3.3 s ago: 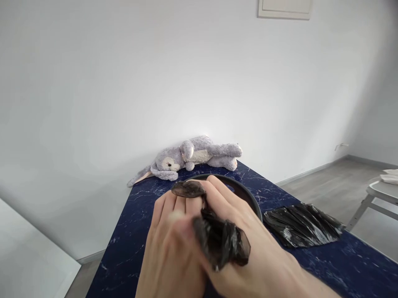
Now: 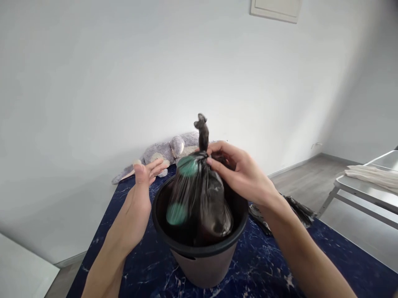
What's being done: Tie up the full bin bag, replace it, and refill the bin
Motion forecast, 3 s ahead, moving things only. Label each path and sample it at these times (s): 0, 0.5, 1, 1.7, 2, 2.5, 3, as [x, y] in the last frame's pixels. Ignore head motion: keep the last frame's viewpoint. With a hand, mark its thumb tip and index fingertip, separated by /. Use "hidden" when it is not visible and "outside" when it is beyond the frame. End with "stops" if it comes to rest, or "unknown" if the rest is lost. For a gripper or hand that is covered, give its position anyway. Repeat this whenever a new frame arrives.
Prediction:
full black bin bag: [199, 199] hidden hidden [245, 175] [244, 177] stops
mauve plastic bin with dark rim: [201, 247] [201, 247] [201, 247] [203, 220] [195, 206] [180, 197] [174, 198]
left hand: [141, 165]/[164, 161] [168, 186]/[175, 174] [168, 193]/[177, 178] [166, 195]/[177, 167] [160, 191]/[167, 163] [142, 188]/[150, 162] [142, 186]/[146, 163]

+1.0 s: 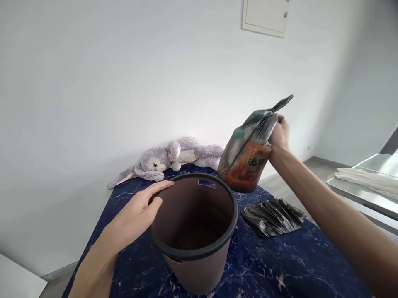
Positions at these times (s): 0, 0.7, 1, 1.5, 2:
mauve plastic bin with dark rim: [195, 236] [195, 221] [188, 208] [175, 200] [169, 201]
left hand: [164, 197]/[173, 182] [162, 198]/[173, 171] [156, 194]/[163, 168] [139, 192]/[147, 167] [138, 191]/[143, 168]

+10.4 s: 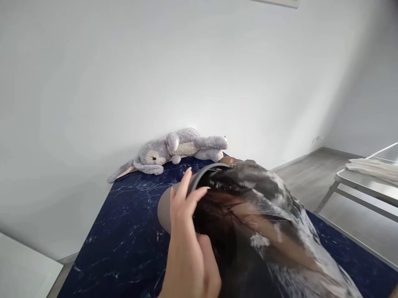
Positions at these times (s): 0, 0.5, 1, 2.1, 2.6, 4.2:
mauve plastic bin with dark rim: [180, 207] [203, 218] [159, 180] [181, 204] [199, 229] [220, 225]
empty black bin bag: hidden hidden [203, 197] [224, 209] [233, 202] [220, 209]
left hand: [200, 223]/[207, 188] [216, 242]/[240, 218] [142, 188]/[138, 162] [179, 212]/[174, 176] [178, 209]/[179, 182] unknown

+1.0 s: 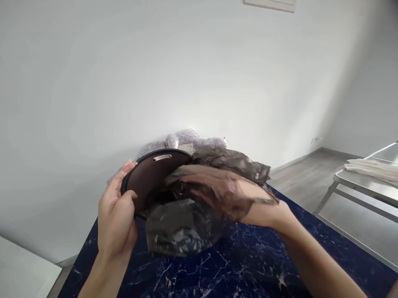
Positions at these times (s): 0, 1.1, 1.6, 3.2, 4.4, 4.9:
mauve plastic bin with dark rim: [159, 182] [181, 206] [199, 231] [219, 227] [236, 208] [275, 204]
empty black bin bag: [202, 199] [223, 210] [231, 203] [219, 211] [238, 194] [283, 194]
left hand: [142, 190]/[138, 164] [178, 213]/[174, 178] [178, 211]/[179, 184] unknown
right hand: [198, 194]/[176, 175] [210, 167]/[205, 166] [216, 162]/[206, 158] [217, 151]/[208, 161] [252, 214]/[259, 208] [314, 208]/[314, 201]

